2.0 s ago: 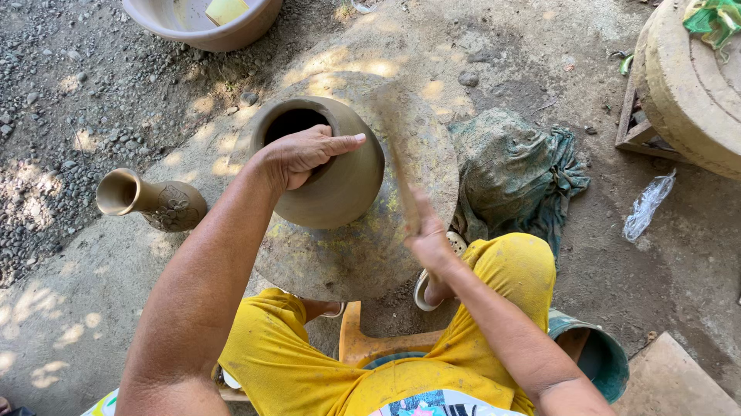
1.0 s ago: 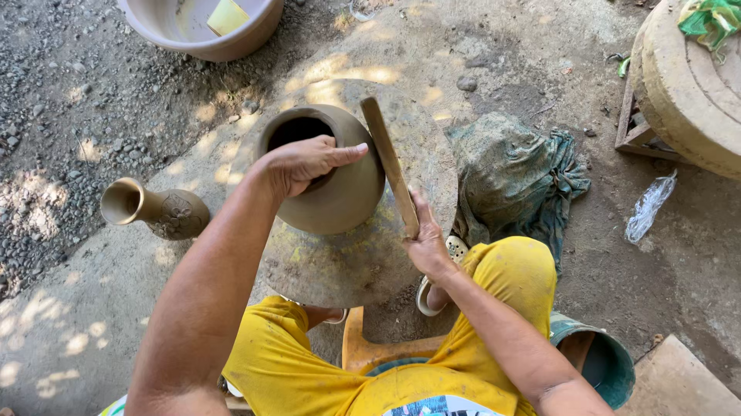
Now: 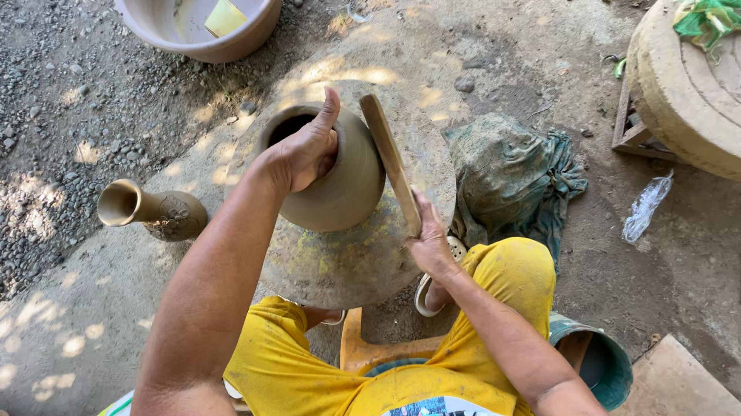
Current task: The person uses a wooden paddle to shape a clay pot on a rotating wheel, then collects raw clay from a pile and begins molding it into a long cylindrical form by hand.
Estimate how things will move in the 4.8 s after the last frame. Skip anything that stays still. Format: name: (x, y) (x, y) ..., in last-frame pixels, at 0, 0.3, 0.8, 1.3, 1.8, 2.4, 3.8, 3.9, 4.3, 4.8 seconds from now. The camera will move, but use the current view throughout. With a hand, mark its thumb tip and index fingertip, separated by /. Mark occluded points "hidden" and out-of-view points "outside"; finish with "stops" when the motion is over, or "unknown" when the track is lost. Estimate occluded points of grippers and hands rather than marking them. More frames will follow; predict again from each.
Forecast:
wooden paddle: (394, 171) (401, 170) (424, 167) (413, 171) (419, 176) (415, 184) (391, 163) (401, 160) (422, 174) (392, 157)
wide-bellied clay pot: (324, 166) (326, 163) (323, 157) (327, 159) (329, 160) (326, 156) (318, 152) stops
left hand: (323, 92)/(360, 155) (328, 77)/(362, 135) (359, 102)/(349, 130) (339, 77)/(328, 109) (356, 100)/(347, 131) (358, 104)/(338, 129) (338, 90)/(327, 107) (338, 85)/(324, 106) (342, 93)/(332, 134) (328, 80)/(323, 105)
right hand: (408, 238)/(411, 188) (400, 243)/(413, 195) (405, 229)/(420, 187) (405, 238)/(421, 193) (403, 239)/(419, 191) (399, 238)/(401, 216) (404, 237)/(408, 186) (404, 230)/(417, 180) (404, 233)/(426, 187) (409, 226)/(414, 173)

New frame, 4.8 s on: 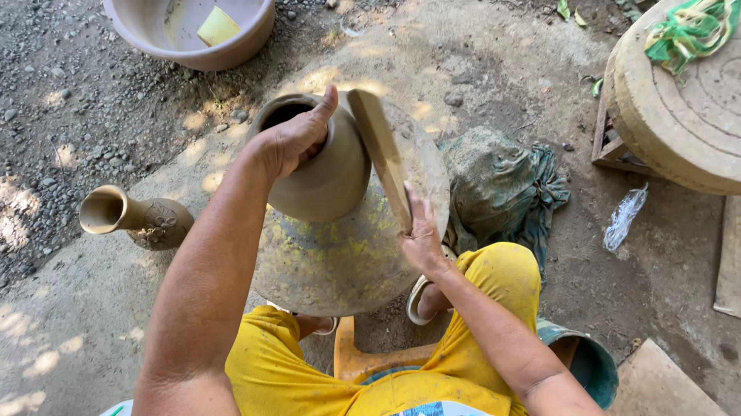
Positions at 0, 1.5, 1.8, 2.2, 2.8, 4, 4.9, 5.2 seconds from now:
wooden paddle: (387, 165) (398, 178) (458, 146) (410, 130) (396, 137) (383, 181) (404, 184) (415, 164)
wide-bellied clay pot: (311, 157) (315, 165) (312, 171) (309, 170) (311, 172) (308, 175) (318, 173) (317, 172)
left hand: (328, 89)/(321, 115) (352, 137)/(336, 155) (345, 152)/(316, 172) (339, 149)/(332, 157) (332, 143)/(331, 155) (342, 141)/(343, 167) (352, 173)/(340, 182) (356, 162)/(342, 169)
right hand: (403, 232)/(409, 181) (420, 236)/(413, 185) (419, 210)/(436, 167) (410, 186)/(419, 140) (409, 192)/(410, 139) (398, 229)/(395, 181) (400, 231)/(405, 189) (406, 222)/(410, 169)

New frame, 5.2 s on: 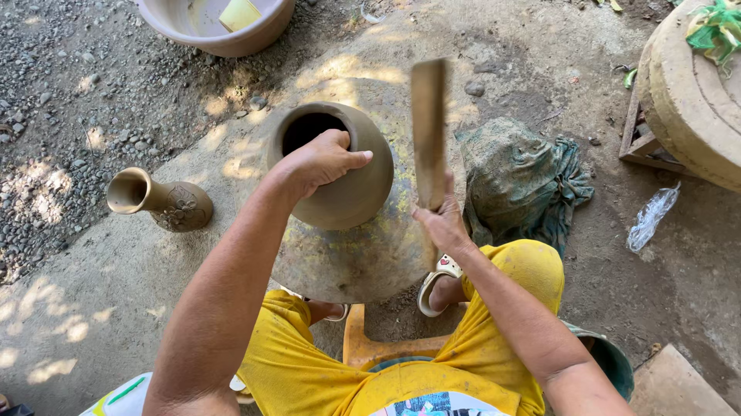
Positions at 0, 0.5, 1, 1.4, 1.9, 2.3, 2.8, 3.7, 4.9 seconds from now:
wooden paddle: (430, 159) (420, 165) (412, 162) (399, 160) (436, 165) (424, 158) (417, 162) (408, 166) (407, 161)
round pottery wheel with yellow paint flecks: (354, 192) (356, 193) (359, 192) (355, 195) (357, 195) (355, 193) (350, 196) (341, 202) (342, 200)
left hand: (371, 156)/(356, 163) (367, 149)/(347, 172) (366, 138)/(347, 161) (351, 96)/(349, 142) (366, 149)/(349, 171) (371, 135)/(354, 158) (361, 122)/(351, 149) (354, 146)/(336, 146) (293, 216)/(279, 193)
right hand: (419, 219)/(425, 165) (422, 218)/(427, 178) (422, 213)/(429, 158) (420, 222)/(418, 167) (420, 208)/(426, 180) (420, 217)/(426, 168) (420, 217)/(434, 163) (414, 219)/(430, 165) (413, 218)/(424, 167)

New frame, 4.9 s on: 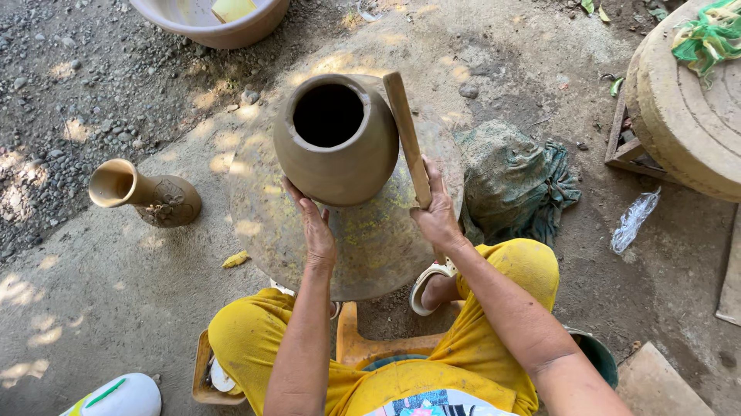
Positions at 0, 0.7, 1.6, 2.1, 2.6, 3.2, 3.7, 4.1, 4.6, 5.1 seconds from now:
wooden paddle: (412, 154) (413, 157) (403, 172) (420, 162) (402, 143) (397, 154) (422, 157) (417, 165) (426, 162) (426, 166)
left hand: (300, 201)/(283, 180) (298, 199)/(281, 178) (332, 216)/(299, 204) (312, 223)/(281, 211) (271, 200)/(262, 178) (337, 224)/(294, 206) (334, 227)/(295, 213) (312, 222)/(282, 208) (324, 230)/(289, 215) (353, 229)/(315, 211)
right hand: (416, 210)/(429, 159) (409, 210)/(428, 164) (405, 222)/(418, 169) (407, 214)/(421, 175) (416, 198)/(418, 150) (413, 215)/(418, 166) (413, 213)/(432, 166) (420, 220)/(431, 170) (430, 217)/(437, 165) (417, 220)/(434, 170)

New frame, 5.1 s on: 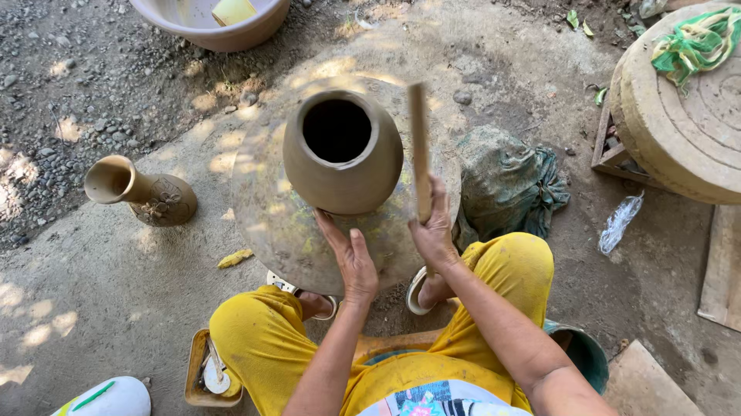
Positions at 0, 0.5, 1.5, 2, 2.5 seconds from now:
wooden paddle: (421, 168) (418, 178) (362, 63) (376, 40) (399, 68)
left hand: (352, 227)/(313, 210) (298, 207)/(270, 183) (330, 207)/(307, 183) (337, 220)/(308, 195) (289, 193)/(274, 165)
right hand: (413, 220)/(430, 172) (411, 231)/(432, 186) (363, 59)/(321, 63) (402, 37)/(369, 37) (454, 73)/(401, 57)

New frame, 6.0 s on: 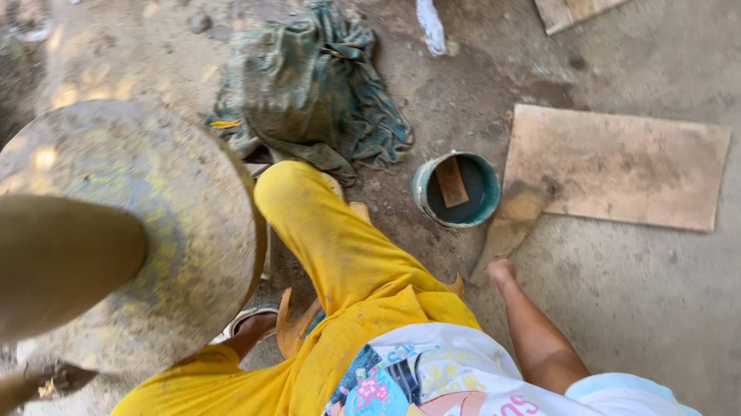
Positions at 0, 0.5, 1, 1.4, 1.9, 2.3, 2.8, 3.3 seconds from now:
wide-bellied clay pot: (64, 263) (64, 263) (64, 263) (64, 263) (64, 263) (85, 253) (90, 329) (90, 329)
right hand: (473, 256)/(475, 257) (429, 252)/(428, 253) (423, 210)/(424, 211) (396, 196)/(395, 196) (294, 89)/(280, 73) (22, 245)/outside (295, 78)/(302, 79) (358, 180)/(366, 158)

